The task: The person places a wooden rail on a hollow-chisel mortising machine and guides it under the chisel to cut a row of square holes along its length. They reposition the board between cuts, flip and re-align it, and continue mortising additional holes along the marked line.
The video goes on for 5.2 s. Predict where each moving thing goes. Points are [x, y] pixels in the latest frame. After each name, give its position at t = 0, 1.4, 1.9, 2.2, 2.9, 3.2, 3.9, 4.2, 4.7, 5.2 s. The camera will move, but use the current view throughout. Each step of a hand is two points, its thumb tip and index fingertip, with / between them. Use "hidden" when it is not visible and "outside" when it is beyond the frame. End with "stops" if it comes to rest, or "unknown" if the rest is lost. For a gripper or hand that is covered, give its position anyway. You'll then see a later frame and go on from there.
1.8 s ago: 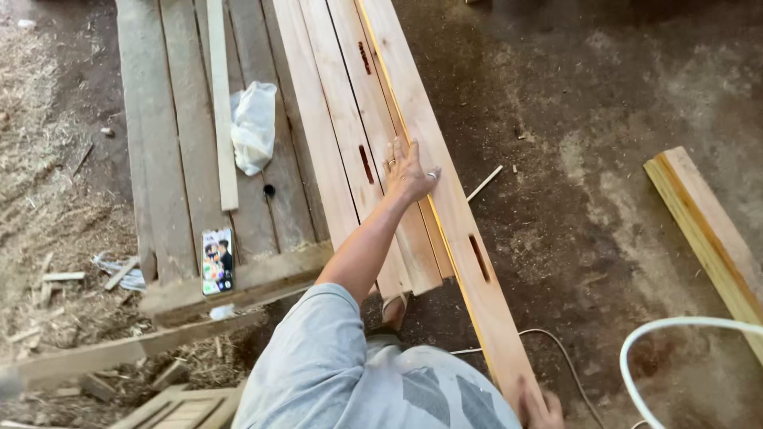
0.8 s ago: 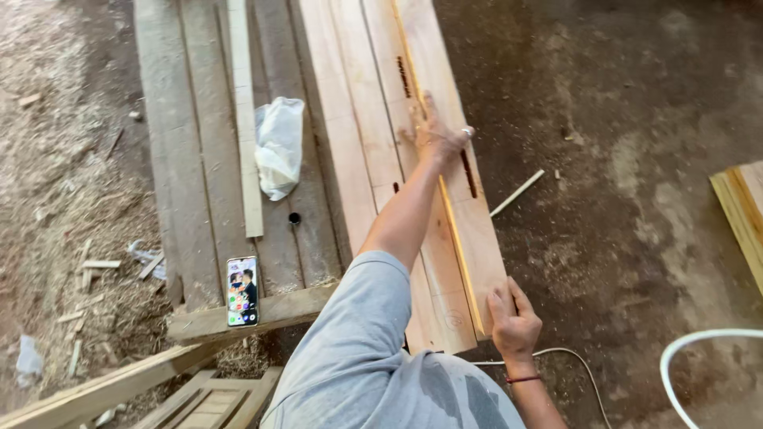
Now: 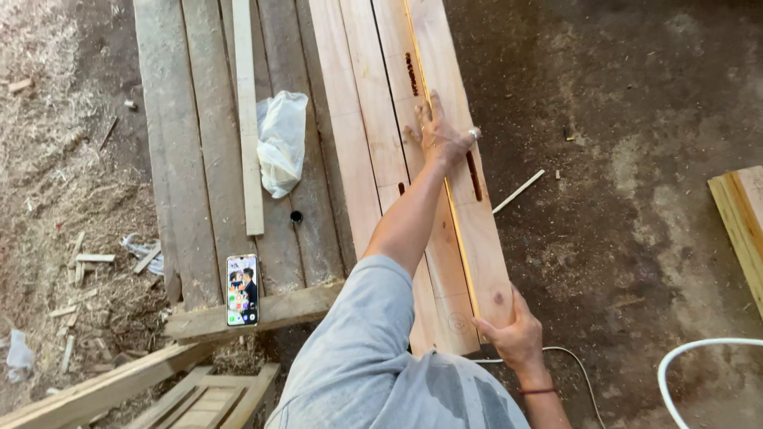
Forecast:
pale wooden rail with mortise slots: [449, 101] [450, 115] [476, 208] [481, 229] [493, 287] hidden hidden hidden hidden hidden
left hand: [480, 132]/[428, 86] [480, 200]/[447, 154] [446, 410]/[425, 374] outside outside outside outside outside outside outside
right hand: [476, 318]/[509, 282] [478, 317]/[509, 275] [480, 315]/[499, 271] [505, 342]/[505, 305] outside outside outside outside outside outside

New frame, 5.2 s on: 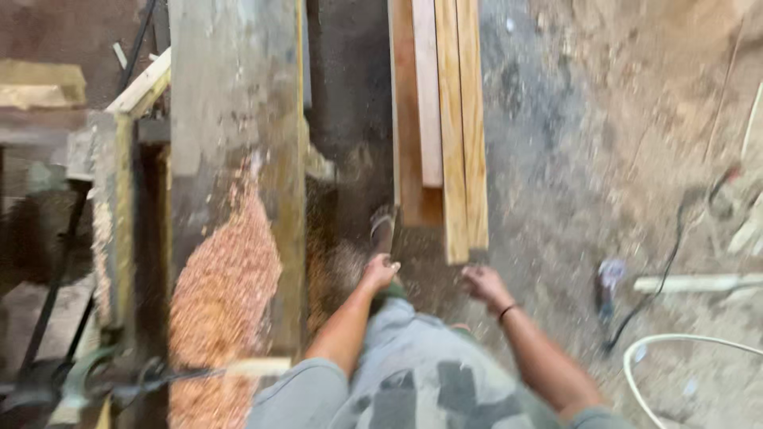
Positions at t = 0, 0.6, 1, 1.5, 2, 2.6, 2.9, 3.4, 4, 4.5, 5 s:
pale pinkish wooden rail with pencil marks: [426, 77] [426, 77] [425, 114] [423, 117] [419, 130] [417, 125] [420, 127] [423, 129] [408, 132] [410, 184] [418, 213]
left hand: [406, 257]/[394, 248] [438, 145]/[415, 143] [439, 140]/[423, 144] [449, 132]/[413, 114] [447, 140]/[418, 128] [444, 130]/[415, 114] [441, 126]/[418, 114] [440, 93]/[432, 107] [448, 243]/[432, 240] [444, 422]/[411, 419] outside
right hand: [454, 263]/[454, 261] [439, 140]/[432, 157] [442, 139]/[430, 155] [442, 133]/[430, 136] [446, 134]/[432, 134] [444, 109]/[431, 106] [440, 111]/[426, 105] [436, 124]/[434, 126] [468, 190]/[464, 180] [420, 215]/[423, 206] [406, 268]/[406, 270]

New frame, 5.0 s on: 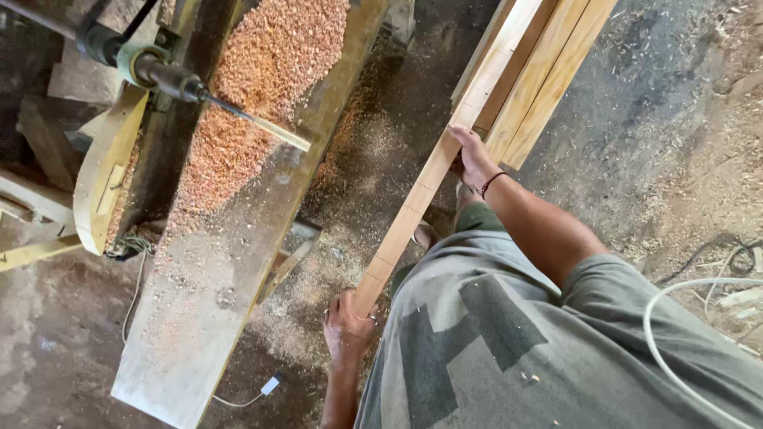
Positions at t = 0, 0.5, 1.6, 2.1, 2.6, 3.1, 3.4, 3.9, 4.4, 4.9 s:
pale pinkish wooden rail with pencil marks: [475, 101] [488, 58] [484, 66] [480, 42] outside outside [88, 189] [274, 283] [324, 133] [321, 48]
left hand: [376, 308]/[353, 294] [336, 348]/[325, 324] [296, 323]/[254, 321] [341, 297]/[318, 286] [378, 69]/outside outside outside outside [230, 318]/[246, 295] [266, 158]/[289, 143]
right hand: [448, 116]/[444, 125] outside [498, 30]/[480, 40] [502, 26]/[470, 17] [420, 45]/[368, 7] [327, 88]/[295, 69] [288, 123]/[272, 108] [330, 194]/[321, 165] [325, 73]/[351, 57] [349, 21]/outside

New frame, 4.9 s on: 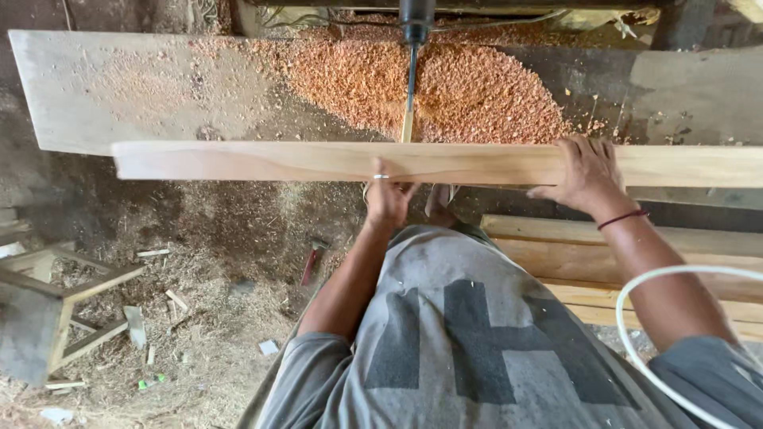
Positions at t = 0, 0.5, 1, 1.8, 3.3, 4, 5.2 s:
pale pinkish wooden rail with pencil marks: [501, 164] [488, 151] [473, 151] [486, 144] [482, 137] [484, 136] [484, 150]
left hand: [376, 150]/[399, 148] [262, 119]/[242, 113] [278, 126]/[272, 135] [276, 125]/[277, 135] [281, 107]/[285, 121] [277, 110]/[285, 122] [269, 138]/[278, 140]
right hand: [533, 185]/[553, 132] [531, 172]/[569, 117] [545, 141]/[555, 142] [560, 144]/[571, 146] [545, 128]/[557, 132] [552, 138]/[565, 143] [546, 150]/[559, 152]

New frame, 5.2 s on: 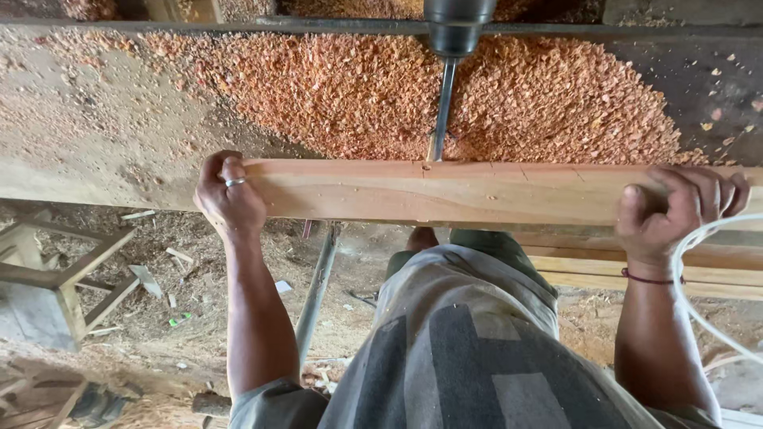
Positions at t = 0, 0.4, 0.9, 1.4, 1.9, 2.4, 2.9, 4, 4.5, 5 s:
pale pinkish wooden rail with pencil marks: [542, 194] [537, 189] [537, 188] [543, 179] [545, 169] [533, 192] [531, 187] [534, 167] [527, 195] [522, 187]
left hand: [227, 164]/[241, 159] [224, 157]/[240, 153] [227, 158]/[240, 152] [222, 140]/[235, 135] [214, 121]/[231, 120] [222, 163]/[235, 155] [217, 157]/[231, 150] [207, 123]/[224, 121] [218, 167]/[233, 161] [209, 156]/[223, 151]
right hand: [633, 188]/[649, 183] [638, 188]/[656, 178] [638, 187]/[657, 182] [641, 180]/[660, 175] [646, 170]/[661, 172] [628, 189]/[646, 181] [632, 186]/[648, 178] [640, 165]/[655, 160] [622, 191]/[641, 182] [620, 184]/[640, 180]

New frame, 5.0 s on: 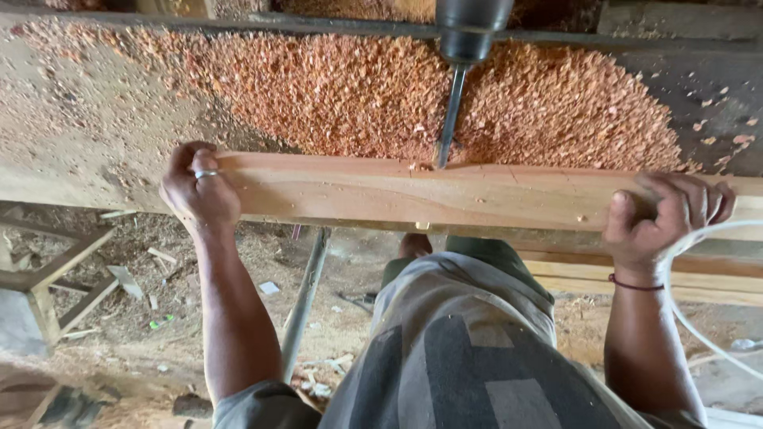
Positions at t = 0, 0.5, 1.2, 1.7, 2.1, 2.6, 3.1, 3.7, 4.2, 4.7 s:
pale pinkish wooden rail with pencil marks: [525, 197] [526, 193] [533, 177] [524, 204] [523, 198] [521, 196] [523, 192] [530, 179] [518, 202] [516, 197]
left hand: [199, 157]/[214, 152] [197, 155]/[213, 145] [188, 123]/[205, 118] [200, 169]/[214, 161] [192, 160]/[208, 153] [191, 158]/[207, 150] [188, 148]/[204, 141] [174, 127]/[192, 118] [188, 163]/[205, 158] [182, 158]/[196, 150]
right hand: [621, 196]/[639, 191] [622, 194]/[640, 184] [636, 175]/[648, 172] [612, 200]/[628, 191] [615, 195]/[631, 187] [615, 193]/[632, 186] [619, 189]/[633, 184] [624, 176]/[638, 170] [606, 198]/[622, 190] [604, 193]/[621, 187]

